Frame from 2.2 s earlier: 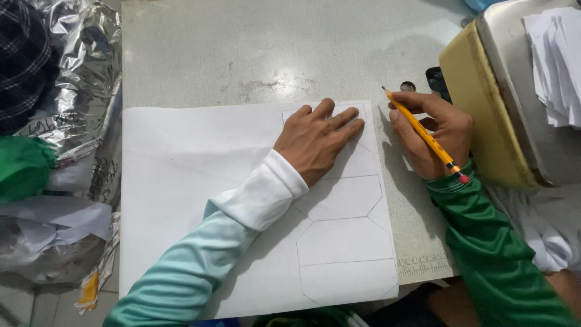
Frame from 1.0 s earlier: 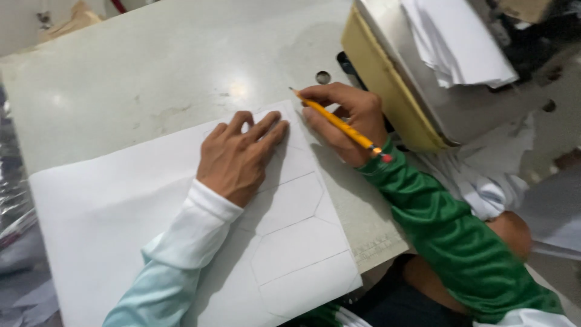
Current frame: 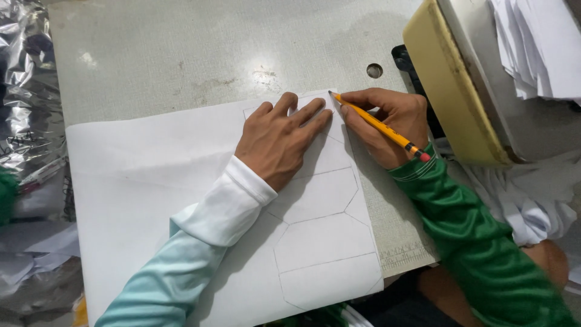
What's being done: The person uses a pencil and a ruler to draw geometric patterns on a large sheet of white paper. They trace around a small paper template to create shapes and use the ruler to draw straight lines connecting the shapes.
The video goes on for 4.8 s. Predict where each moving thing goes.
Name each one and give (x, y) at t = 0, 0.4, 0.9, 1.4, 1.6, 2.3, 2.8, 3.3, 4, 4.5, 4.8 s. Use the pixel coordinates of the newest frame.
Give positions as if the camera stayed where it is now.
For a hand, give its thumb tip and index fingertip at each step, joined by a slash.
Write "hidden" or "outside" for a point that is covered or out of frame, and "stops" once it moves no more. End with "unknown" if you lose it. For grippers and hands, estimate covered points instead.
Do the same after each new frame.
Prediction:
yellow pencil: (379, 126) (386, 141) (391, 147) (400, 113) (377, 98) (355, 109) stops
left hand: (302, 126)/(332, 112) (302, 124)/(331, 111) (303, 125)/(331, 112) (303, 126)/(329, 112) (304, 128)/(329, 112) (304, 128)/(327, 114) (323, 144)/(326, 113) (310, 148)/(325, 114) (276, 127)/(278, 131) (329, 156)/(312, 124) (341, 173)/(314, 121)
right hand: (344, 103)/(340, 99) (344, 120)/(347, 108) (348, 129)/(349, 117) (348, 96)/(351, 80) (337, 81)/(327, 74) (326, 103)/(325, 95) stops

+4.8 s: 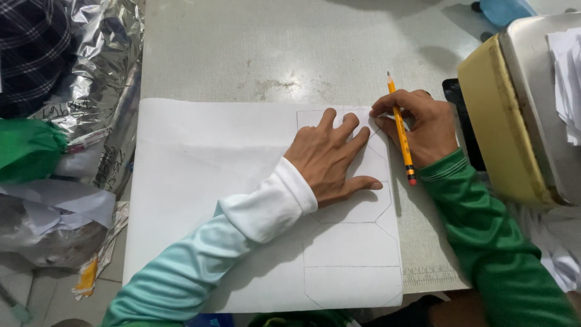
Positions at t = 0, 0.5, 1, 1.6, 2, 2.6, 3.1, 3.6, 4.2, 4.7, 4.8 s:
yellow pencil: (400, 128) (400, 125) (424, 43) (357, 82) (359, 82) (375, 88) (374, 90) (373, 89) (364, 88) stops
left hand: (380, 184)/(361, 133) (380, 186)/(364, 133) (384, 189)/(361, 132) (382, 189)/(360, 148) (386, 192)/(364, 139) (387, 191)/(361, 132) (389, 188)/(363, 130) (391, 194)/(363, 132) (392, 197)/(366, 143) stops
right hand: (376, 119)/(377, 109) (375, 115)/(375, 101) (378, 48)/(384, 41) (326, 93)/(322, 88) (333, 84)/(328, 87) (358, 113)/(357, 104) (358, 112)/(354, 107) (358, 112)/(351, 103) (334, 94)/(338, 89) stops

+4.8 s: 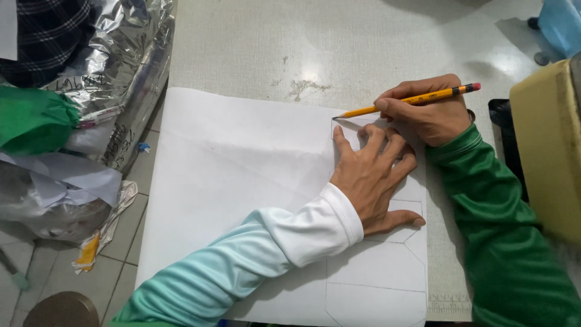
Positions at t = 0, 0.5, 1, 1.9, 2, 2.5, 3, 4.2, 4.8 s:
yellow pencil: (407, 103) (407, 101) (415, 103) (498, 102) (500, 102) (506, 101) (508, 101) (389, 128) (379, 113)
left hand: (426, 222)/(403, 158) (426, 222)/(403, 159) (425, 224)/(406, 154) (425, 224)/(405, 148) (425, 224)/(406, 148) (426, 225)/(407, 148) (425, 225)/(408, 148) (363, 134)/(397, 112) (366, 129)/(379, 130)
right hand: (376, 104)/(380, 99) (374, 100)/(378, 100) (379, 103)/(384, 101) (449, 105)/(453, 109) (451, 106)/(455, 110) (452, 107)/(460, 114) (455, 105)/(461, 113) (386, 143)/(397, 131) (384, 146)/(372, 140)

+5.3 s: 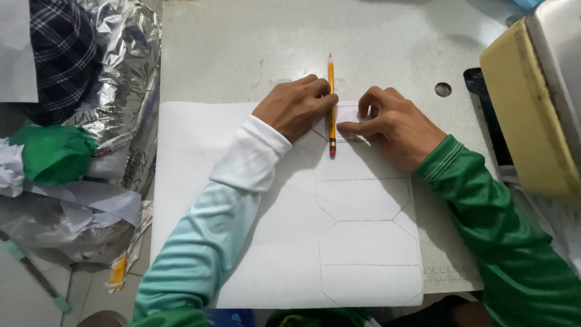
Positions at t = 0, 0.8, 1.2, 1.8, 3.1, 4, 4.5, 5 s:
yellow pencil: (332, 106) (265, 73) (274, 133) (278, 147) (287, 169) (281, 160) (306, 168) (334, 186)
left hand: (321, 99)/(325, 106) (278, 72)/(276, 72) (284, 129)/(289, 121) (288, 140)/(291, 138) (301, 159)/(305, 158) (294, 152)/(299, 151) (312, 166)/(303, 168) (336, 180)/(321, 187)
right hand: (367, 128)/(340, 128) (352, 132)/(337, 135) (354, 135)/(322, 130) (357, 137)/(322, 130) (356, 135)/(320, 129) (349, 138)/(320, 130) (356, 136)/(321, 131) (354, 141)/(322, 133)

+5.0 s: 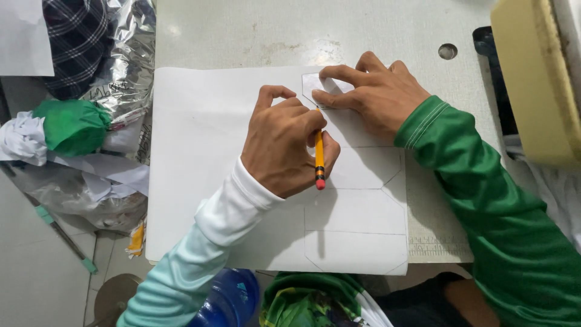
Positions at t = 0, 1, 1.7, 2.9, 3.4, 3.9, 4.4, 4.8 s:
yellow pencil: (319, 148) (287, 131) (313, 145) (248, 72) (250, 39) (267, 79) (301, 66) (296, 70)
small white paper template: (345, 91) (345, 91) (345, 91) (403, 79) (425, 74) (429, 95) (435, 90) (423, 81)
large white paper sheet: (276, 166) (276, 166) (276, 166) (276, 166) (268, 143) (273, 162) (270, 171) (270, 173)
left hand: (322, 142)/(304, 147) (296, 120)/(298, 118) (316, 135)/(301, 148) (269, 78)/(258, 59) (282, 62)/(258, 27) (278, 95)/(276, 62) (324, 102)/(308, 44) (320, 117)/(300, 44)
right hand: (350, 107)/(316, 98) (350, 105)/(316, 100) (345, 104)/(317, 100) (400, 55)/(396, 40) (435, 55)/(418, 30) (412, 78)/(438, 54) (427, 121)/(432, 87) (406, 72)/(431, 52)

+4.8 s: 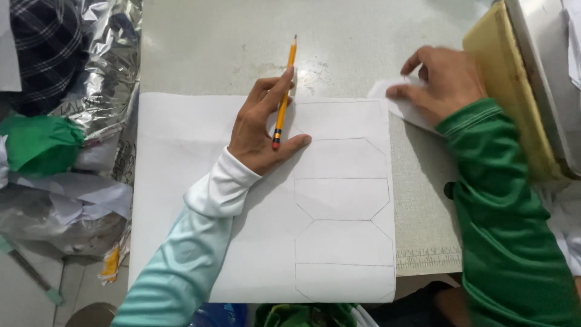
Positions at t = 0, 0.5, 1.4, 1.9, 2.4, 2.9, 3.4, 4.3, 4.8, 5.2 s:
yellow pencil: (286, 93) (268, 77) (292, 76) (286, 76) (295, 76) (354, 83) (361, 95) (452, 53) (389, 72) (382, 78)
small white paper template: (403, 101) (330, 95) (331, 117) (331, 117) (331, 117) (355, 117) (340, 113) stops
left hand: (310, 137)/(290, 69) (299, 123)/(265, 56) (303, 121)/(295, 65) (300, 121)/(288, 62) (307, 121)/(299, 64) (338, 124)/(364, 77) (328, 122)/(368, 87) (335, 128)/(363, 126) stops
right hand: (387, 93)/(409, 74) (349, 79)/(349, 63) (365, 121)/(361, 101) (362, 123)/(362, 107) (362, 123)/(361, 107) (369, 105)/(373, 101) (371, 75)/(362, 49) (427, 44)/(417, 63) (387, 91)/(392, 92) (373, 103)/(389, 100)

